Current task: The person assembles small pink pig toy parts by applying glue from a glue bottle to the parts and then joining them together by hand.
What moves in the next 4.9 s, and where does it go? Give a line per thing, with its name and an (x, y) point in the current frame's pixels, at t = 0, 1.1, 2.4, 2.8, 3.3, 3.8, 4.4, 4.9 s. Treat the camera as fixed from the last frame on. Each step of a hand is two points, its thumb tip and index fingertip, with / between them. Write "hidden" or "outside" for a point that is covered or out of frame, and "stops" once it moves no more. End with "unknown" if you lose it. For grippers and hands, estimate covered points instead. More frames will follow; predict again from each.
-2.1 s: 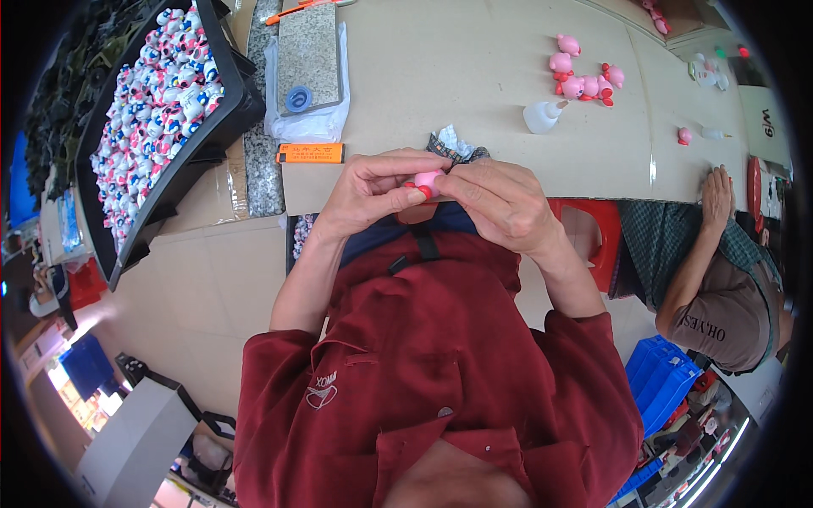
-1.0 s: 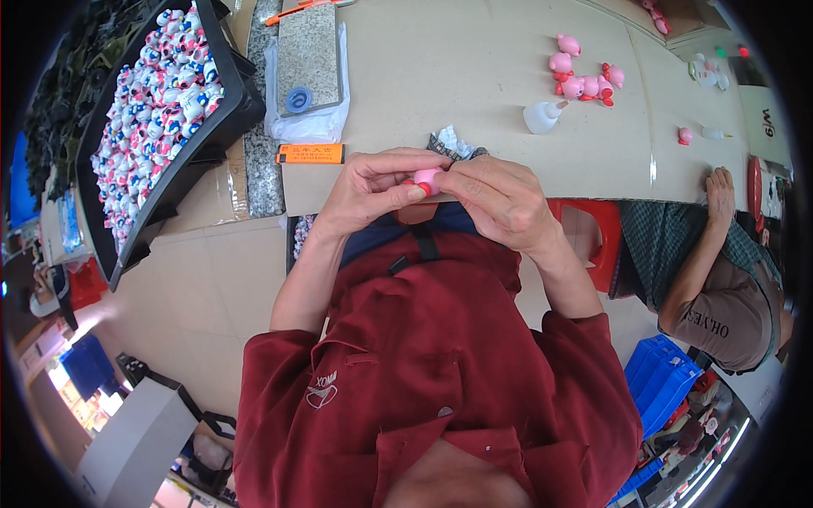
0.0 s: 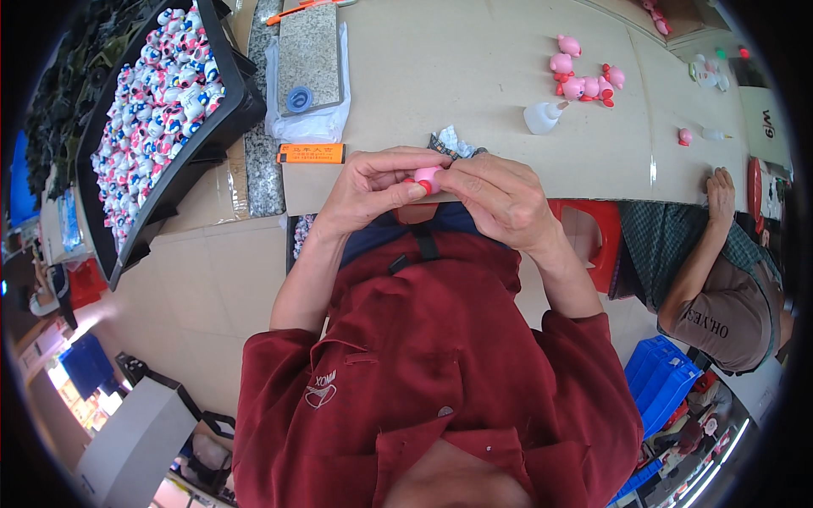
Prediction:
pink pig toy with red feet: (427, 180) (427, 180) (430, 160) (433, 162) (432, 161) (429, 170) (436, 183) (434, 193)
left hand: (423, 188)/(440, 156) (423, 188)/(440, 157) (426, 179)/(431, 138) (428, 179)/(437, 143) (427, 173)/(438, 142) (434, 182)/(439, 156) (437, 192)/(446, 137) (440, 211)/(450, 134)

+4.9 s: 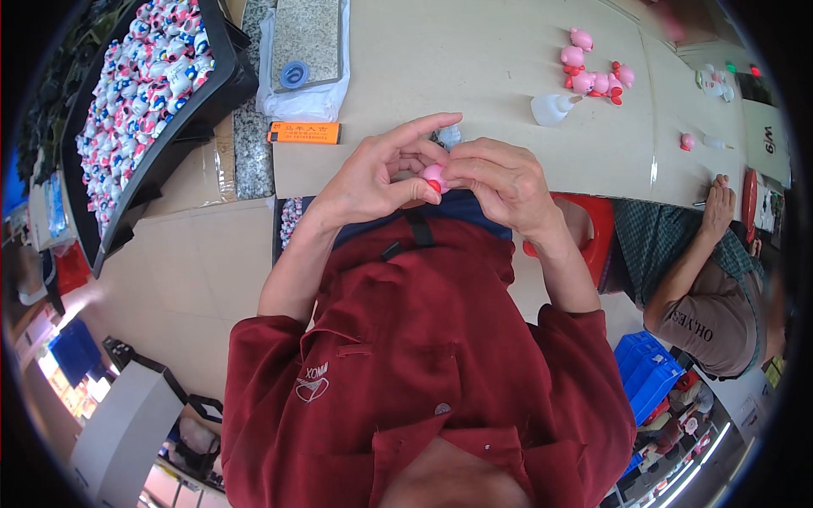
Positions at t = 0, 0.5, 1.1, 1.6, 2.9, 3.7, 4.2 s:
pink pig toy with red feet: (434, 179) (432, 180) (431, 178) (429, 177) (430, 177) (423, 145) (418, 140)
left hand: (440, 198)/(454, 119) (436, 203)/(457, 129) (435, 202)/(455, 123) (436, 205)/(453, 124) (433, 196)/(456, 129) (426, 170)/(430, 120) (422, 162)/(423, 123)
right hand: (462, 177)/(452, 169) (463, 181)/(446, 176) (457, 179)/(449, 174) (456, 178)/(448, 174) (459, 179)/(449, 174) (463, 162)/(462, 146) (475, 162)/(476, 149)

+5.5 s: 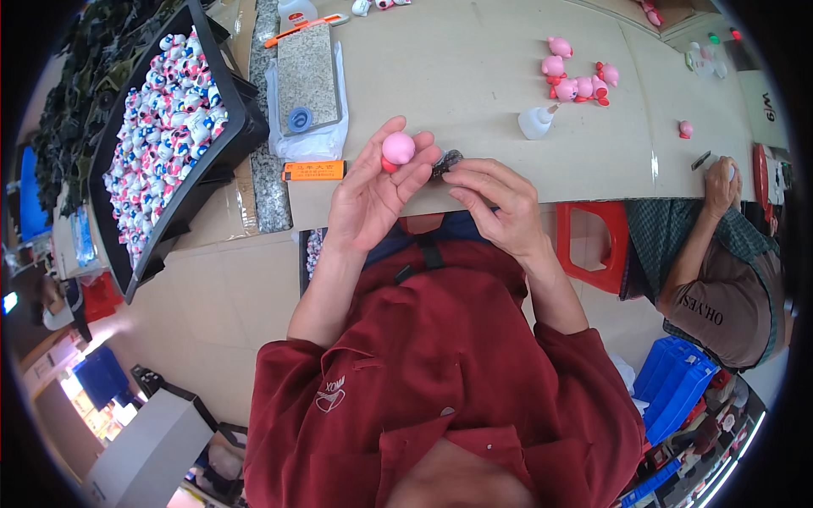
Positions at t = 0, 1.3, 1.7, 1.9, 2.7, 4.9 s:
pink pig toy with red feet: (398, 151) (422, 160) (419, 159) (414, 162) (417, 160) hidden
translucent white glue bottle: (536, 122) (536, 122) (519, 147) (511, 166) (492, 193) (475, 197)
left hand: (375, 147)/(398, 119) (417, 166)/(416, 141) (426, 174)/(422, 140) stops
right hand: (454, 190)/(452, 176) (528, 140)/(553, 112) (504, 155)/(514, 127) (498, 172)/(510, 142) (472, 202)/(491, 170) (459, 203)/(479, 175)

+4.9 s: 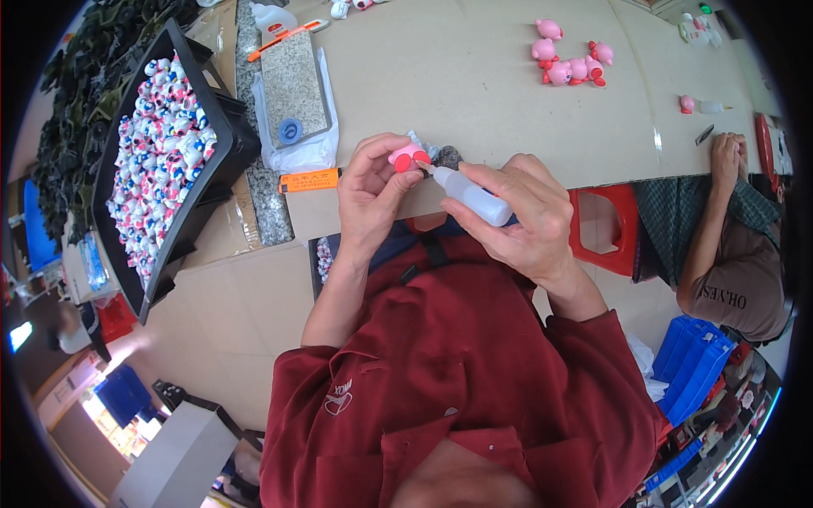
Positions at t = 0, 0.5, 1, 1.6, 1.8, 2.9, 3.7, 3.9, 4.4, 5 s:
pink pig toy with red feet: hidden (408, 159) (408, 159) (410, 166) (410, 167) (395, 158) (415, 151) (424, 130) (506, 61) (522, 26)
translucent white glue bottle: (471, 196) (471, 195) (470, 197) (524, 149) (511, 125) (508, 108) (508, 108) (505, 119) (565, 129) (565, 131)
right hand: (457, 202)/(474, 172) (455, 203)/(470, 170) (455, 203)/(469, 170) (504, 165)/(519, 126) (504, 135)/(513, 108) (426, 166)/(425, 145) (492, 134)/(524, 92) (500, 131)/(512, 104) (554, 135)/(570, 118) (553, 134)/(571, 117)

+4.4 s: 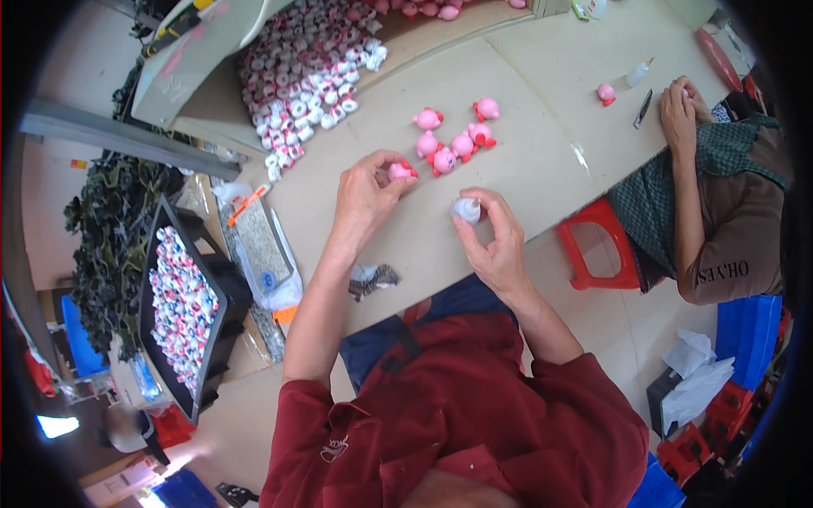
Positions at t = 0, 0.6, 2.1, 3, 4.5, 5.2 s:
pink pig toy with red feet: (401, 171) (403, 132) stops
pink pig toy with red feet: hidden (448, 12) (334, 278) (353, 286) (342, 279) (356, 284)
translucent white glue bottle: (467, 210) (467, 212) (359, 276) (420, 271) stops
left hand: (410, 181)/(401, 165) (451, 25)/(441, 6) (337, 285)/(331, 259) (370, 292)/(351, 277) (348, 290)/(338, 264) (371, 291)/(355, 272)
right hand: (459, 219)/(469, 197) (458, 219)/(468, 196) (353, 291)/(348, 264) (411, 284)/(407, 256) (415, 278)/(411, 252) unknown

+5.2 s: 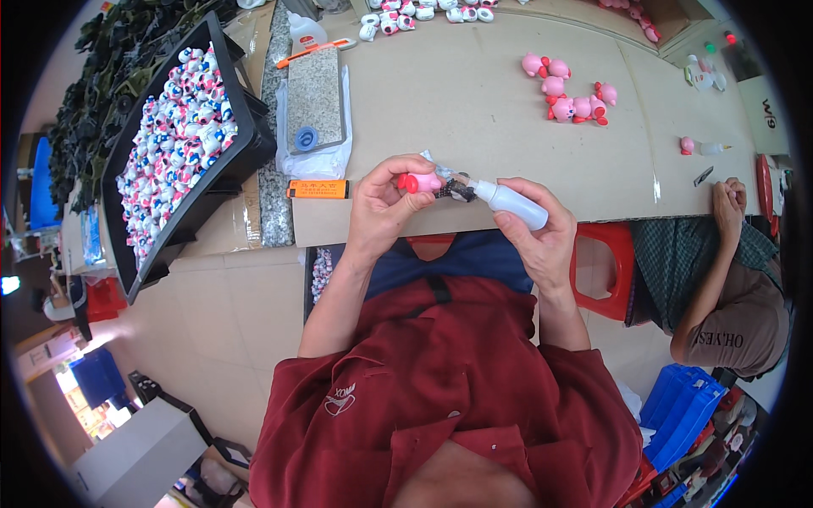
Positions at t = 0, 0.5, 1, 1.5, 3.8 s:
pink pig toy with red feet: (419, 183) (425, 183) (436, 186) stops
left hand: (433, 198)/(427, 169) (446, 196)/(437, 163) (451, 208)/(445, 165) (443, 201)/(438, 165) (440, 195)/(431, 162)

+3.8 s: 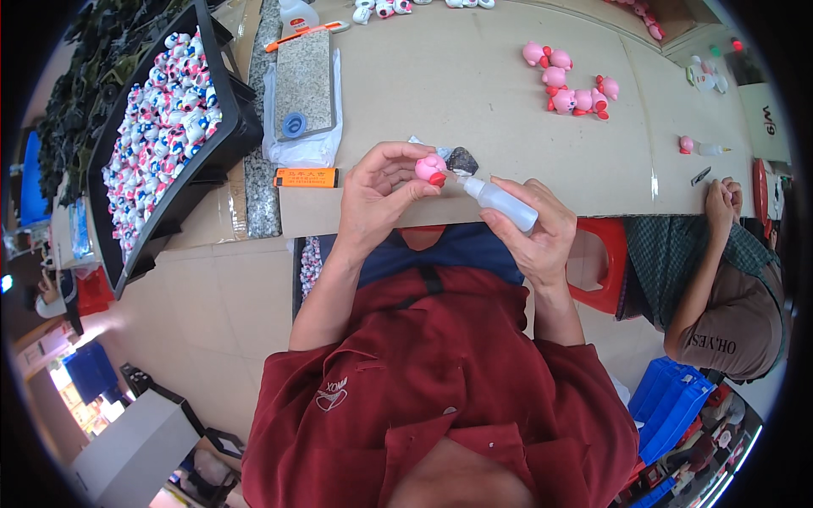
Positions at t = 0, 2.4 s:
pink pig toy with red feet: (432, 170) (434, 189)
left hand: (434, 185)/(426, 150) (427, 191)/(439, 174)

